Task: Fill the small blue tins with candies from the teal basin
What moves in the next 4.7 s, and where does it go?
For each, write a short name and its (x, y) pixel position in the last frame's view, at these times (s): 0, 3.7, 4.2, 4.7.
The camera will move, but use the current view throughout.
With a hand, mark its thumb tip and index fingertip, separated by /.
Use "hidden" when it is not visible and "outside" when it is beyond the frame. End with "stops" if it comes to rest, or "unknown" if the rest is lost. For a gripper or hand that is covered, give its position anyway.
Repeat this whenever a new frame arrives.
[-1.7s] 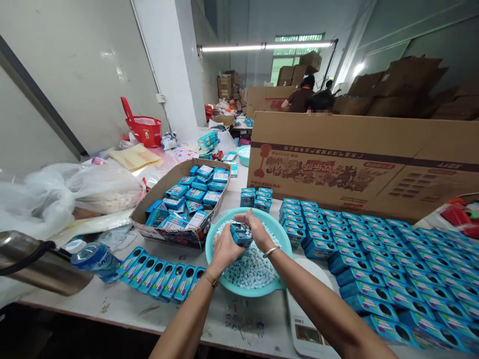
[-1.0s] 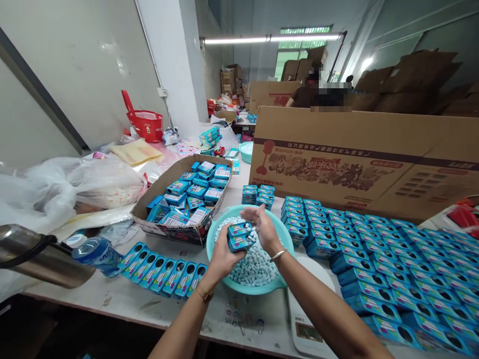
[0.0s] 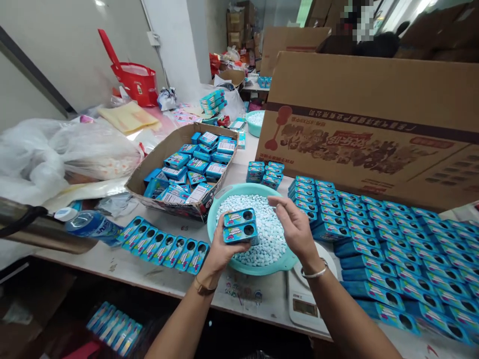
pair of small blue tins: (239, 226) (249, 174) stops
small blue tin: hidden (198, 188) (191, 189) (184, 189)
left hand: (252, 245)/(234, 213) (198, 184)/(195, 180) unknown
right hand: (278, 204)/(268, 200) (227, 224)/(228, 214) (230, 224)/(229, 215) (244, 228)/(241, 222)

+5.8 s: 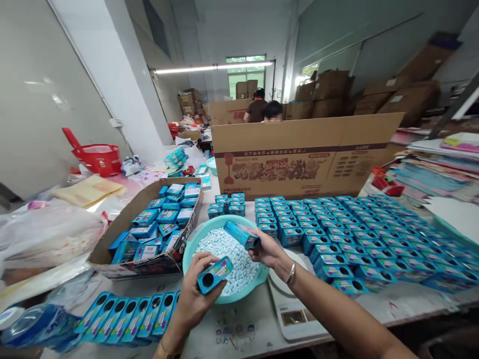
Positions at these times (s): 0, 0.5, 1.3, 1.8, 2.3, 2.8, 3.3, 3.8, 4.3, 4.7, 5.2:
small blue tin: (215, 275) (232, 282) (225, 259) (218, 278) (186, 249) (220, 259) (220, 250) (219, 243) (222, 244) (222, 245) (213, 254)
small blue tin: (242, 235) (230, 251) (236, 236) (222, 259) (182, 234) (219, 250) (218, 242) (217, 236) (220, 236) (220, 237) (212, 246)
left hand: (221, 278)/(217, 261) (219, 276)/(232, 268) (227, 276)/(220, 251) (215, 277)/(219, 251) (193, 238)/(176, 230) (218, 264)/(217, 249) (222, 255)/(213, 235) (225, 248)/(215, 230) (226, 246)/(216, 230) (227, 249)/(218, 231) (213, 265)/(214, 244)
right hand: (246, 228)/(242, 235) (239, 243)/(239, 253) (238, 237)/(231, 245) (222, 242)/(215, 251) (211, 286)/(200, 284) (232, 242)/(231, 234) (222, 222)/(223, 227) (226, 208)/(220, 219) (226, 207)/(217, 221) (224, 206)/(216, 223) (235, 229)/(237, 230)

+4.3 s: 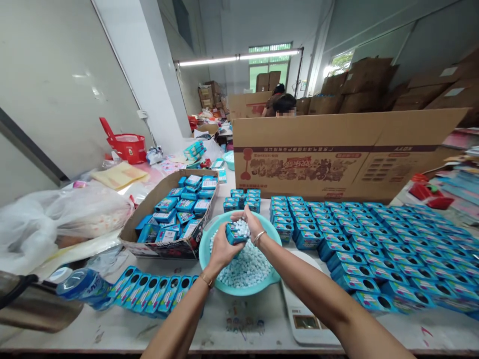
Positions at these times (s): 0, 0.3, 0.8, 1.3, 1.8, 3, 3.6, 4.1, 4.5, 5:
small blue tin: (237, 236) (237, 238) (227, 245) (233, 243) (236, 240) (235, 235) (236, 233) (240, 239) (234, 258) (221, 266)
small blue tin: (235, 228) (235, 230) (227, 238) (232, 236) (234, 232) (233, 227) (235, 225) (237, 228) (230, 242) (217, 250)
left hand: (241, 239)/(232, 222) (242, 243)/(234, 224) (226, 255)/(229, 236) (236, 249)/(230, 229) (240, 242)/(230, 224) (242, 241)/(232, 223) (243, 238)/(230, 222) (248, 240)/(233, 223) (245, 264)/(227, 237) (232, 270)/(213, 245)
right hand: (243, 201)/(233, 213) (241, 200)/(233, 216) (250, 223)/(251, 225) unknown

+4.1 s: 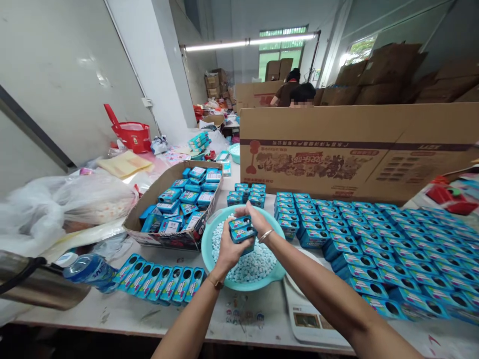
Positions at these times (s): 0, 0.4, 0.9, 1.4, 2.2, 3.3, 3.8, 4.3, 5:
small blue tin: (243, 236) (236, 256) (222, 262) (243, 243) (240, 246) (223, 198) (222, 202) (226, 202) (229, 205)
small blue tin: (240, 224) (233, 239) (218, 246) (240, 234) (237, 233) (226, 189) (224, 195) (227, 197) (229, 200)
small blue tin: hidden hidden hidden hidden hidden hidden hidden (173, 228) (152, 217)
left hand: (251, 237)/(237, 219) (248, 263)/(230, 234) (234, 267)/(216, 241) (252, 250)/(238, 228) (252, 250)/(237, 230) (265, 292)/(257, 289) unknown
right hand: (246, 197)/(237, 211) (255, 207)/(242, 211) (245, 241)/(244, 243) (253, 203)/(254, 206) (245, 238)/(239, 221) (223, 197)/(228, 185) (225, 208)/(224, 194) (224, 211)/(223, 197) (197, 228)/(187, 226)

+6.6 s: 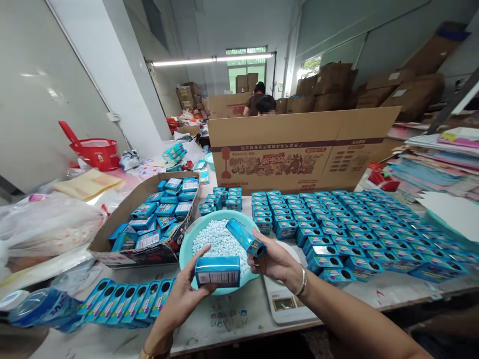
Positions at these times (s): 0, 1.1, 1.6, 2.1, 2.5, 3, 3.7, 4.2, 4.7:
small blue tin: (218, 271) (201, 245) (214, 242) (217, 240) (218, 237) (219, 238) (220, 238) (208, 247) (215, 246)
small blue tin: (245, 237) (198, 236) (212, 236) (214, 233) (215, 230) (216, 231) (217, 230) (205, 238) (212, 239)
left hand: (217, 281)/(210, 250) (201, 252)/(194, 239) (212, 250)/(208, 238) (220, 245)/(208, 230) (223, 240)/(207, 227) (223, 239)/(211, 223) (223, 241)/(212, 224) (210, 254)/(204, 234) (216, 253)/(211, 234)
right hand: (250, 228)/(248, 246) (208, 228)/(208, 229) unknown

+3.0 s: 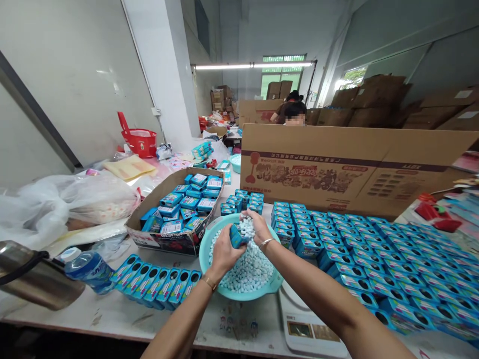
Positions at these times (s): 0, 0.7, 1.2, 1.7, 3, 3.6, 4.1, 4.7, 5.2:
small blue tin: (238, 239) (239, 239) (226, 245) (232, 246) (236, 236) (236, 243) (226, 268) (193, 262) (155, 258)
small blue tin: (237, 231) (238, 231) (225, 236) (230, 238) (235, 228) (235, 232) (225, 250) (194, 244) (159, 246)
left hand: (242, 241)/(232, 223) (243, 243)/(234, 224) (228, 253)/(224, 231) (233, 253)/(229, 233) (242, 243)/(230, 226) (241, 248)/(229, 229) (233, 272)/(215, 245) (202, 271)/(190, 243) (108, 281)/(95, 281)
right hand: (245, 205)/(244, 212) (240, 205)/(236, 215) (246, 226)/(247, 226) (241, 219)/(239, 220) (237, 204)/(233, 215) (240, 209)/(232, 219) (241, 259)/(234, 246) (201, 277)/(184, 241) (163, 258)/(154, 233)

